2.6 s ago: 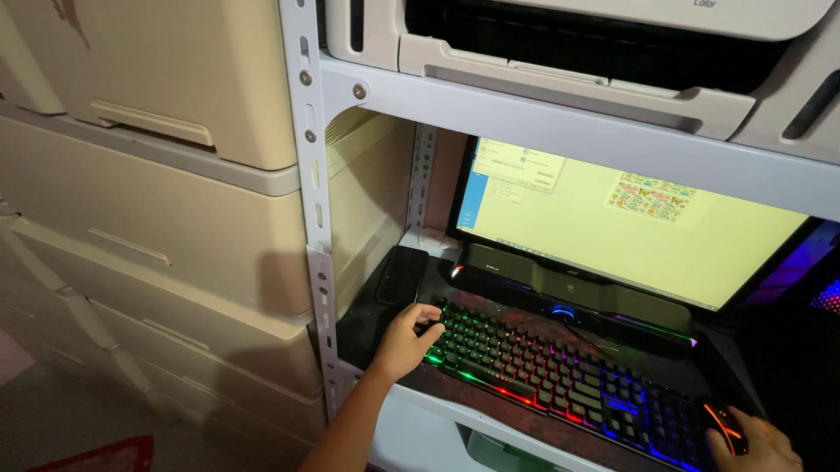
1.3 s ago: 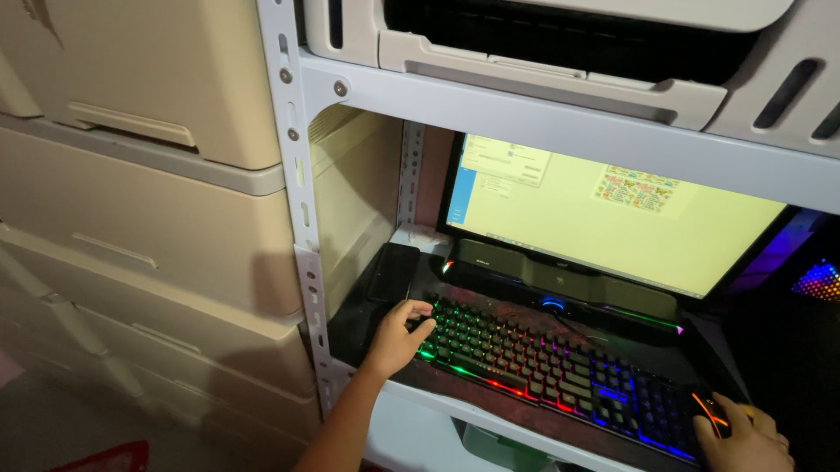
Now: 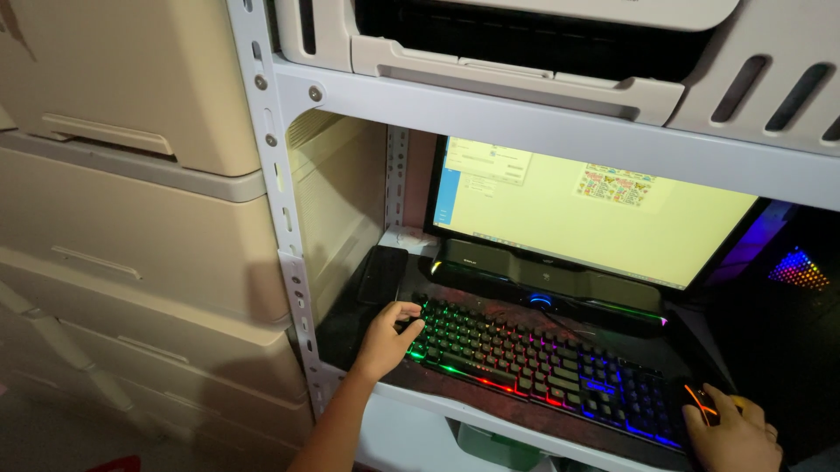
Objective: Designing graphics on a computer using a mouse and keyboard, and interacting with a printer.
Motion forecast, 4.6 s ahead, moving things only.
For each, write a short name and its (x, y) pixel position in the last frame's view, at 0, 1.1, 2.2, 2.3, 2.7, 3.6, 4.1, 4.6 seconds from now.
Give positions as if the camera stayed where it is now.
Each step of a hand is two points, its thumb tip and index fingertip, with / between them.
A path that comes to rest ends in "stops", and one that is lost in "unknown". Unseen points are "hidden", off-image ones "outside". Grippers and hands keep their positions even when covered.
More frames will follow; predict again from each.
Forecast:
left hand: (419, 326)/(419, 313) (419, 326)/(419, 312) (435, 340)/(428, 314) (436, 341)/(427, 316) (435, 343)/(427, 320) (445, 356)/(436, 321) (456, 359)/(443, 319) (476, 371)/(471, 343)
right hand: (688, 409)/(713, 387) (688, 410)/(709, 387) (685, 403)/(713, 379) (686, 402)/(710, 379) (689, 412)/(713, 388) (686, 410)/(708, 386) (687, 409)/(710, 385) (519, 400)/(530, 368)

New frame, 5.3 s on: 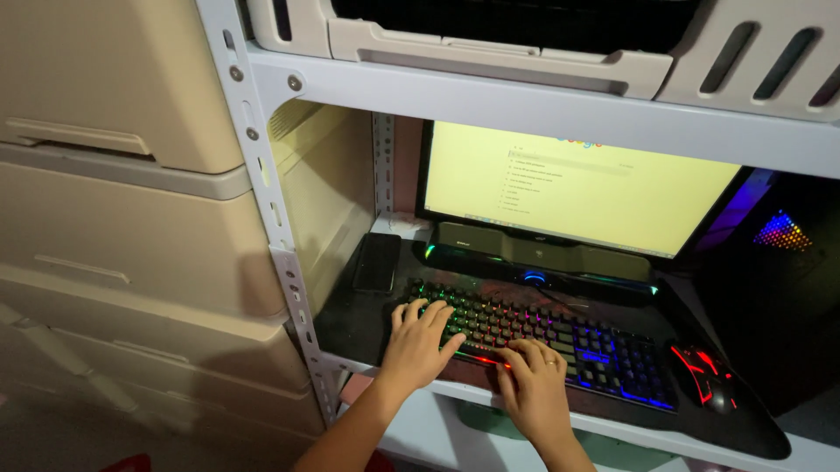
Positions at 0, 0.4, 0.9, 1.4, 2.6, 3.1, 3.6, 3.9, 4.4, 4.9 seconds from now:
left hand: (462, 337)/(449, 309) (472, 351)/(465, 319) (472, 347)/(453, 307) (469, 346)/(455, 312) (441, 319)/(419, 297) (452, 327)/(427, 300) (471, 347)/(445, 305) (470, 347)/(448, 316) (469, 354)/(459, 318) (469, 354)/(461, 319)
right hand: (499, 369)/(498, 350) (495, 367)/(501, 351) (493, 365)/(496, 347) (490, 358)/(502, 332) (499, 359)/(522, 326) (532, 345)/(563, 326) (506, 357)/(532, 320) (497, 351)/(522, 318) (490, 355)/(508, 332) (521, 346)/(547, 324)

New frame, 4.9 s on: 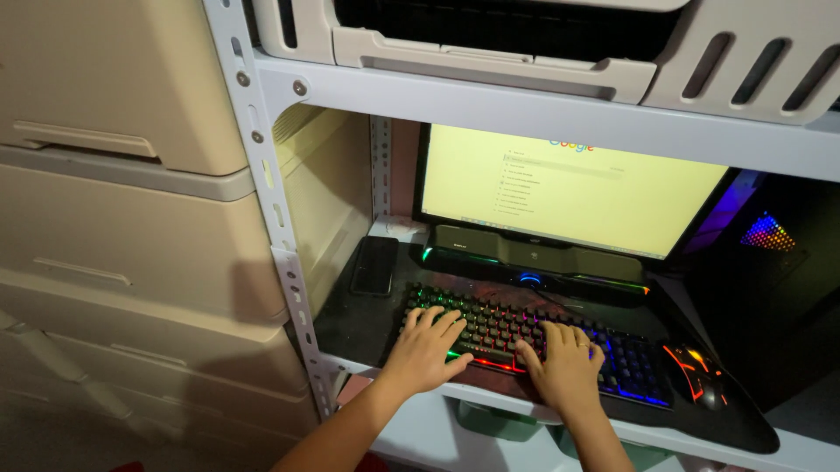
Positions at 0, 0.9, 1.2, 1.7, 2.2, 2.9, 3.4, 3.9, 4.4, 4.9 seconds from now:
right hand: (520, 348)/(546, 327) (480, 362)/(496, 344) (489, 367)/(505, 338) (528, 346)/(551, 329) (487, 358)/(490, 339) (491, 351)/(501, 338) (500, 353)/(514, 336) (501, 352)/(513, 338) (524, 342)/(558, 329) (522, 348)/(552, 327)

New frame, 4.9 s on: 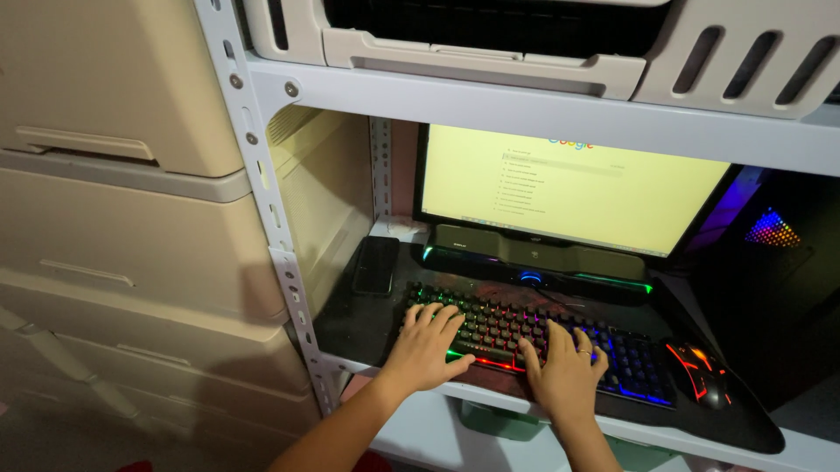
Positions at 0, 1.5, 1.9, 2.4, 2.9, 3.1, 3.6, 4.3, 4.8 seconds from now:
left hand: (471, 357)/(461, 317) (462, 342)/(449, 314) (451, 327)/(436, 306) (447, 324)/(435, 307) (446, 326)/(437, 312) (445, 326)/(437, 311) (442, 324)/(435, 311) (438, 326)/(432, 315) (436, 324)/(429, 306)
right hand: (522, 345)/(552, 323) (648, 394)/(672, 379) (652, 402)/(688, 387) (686, 376)/(703, 362) (683, 376)/(696, 352) (683, 374)/(695, 350) (687, 376)/(711, 353) (681, 378)/(695, 349) (677, 376)/(690, 347)

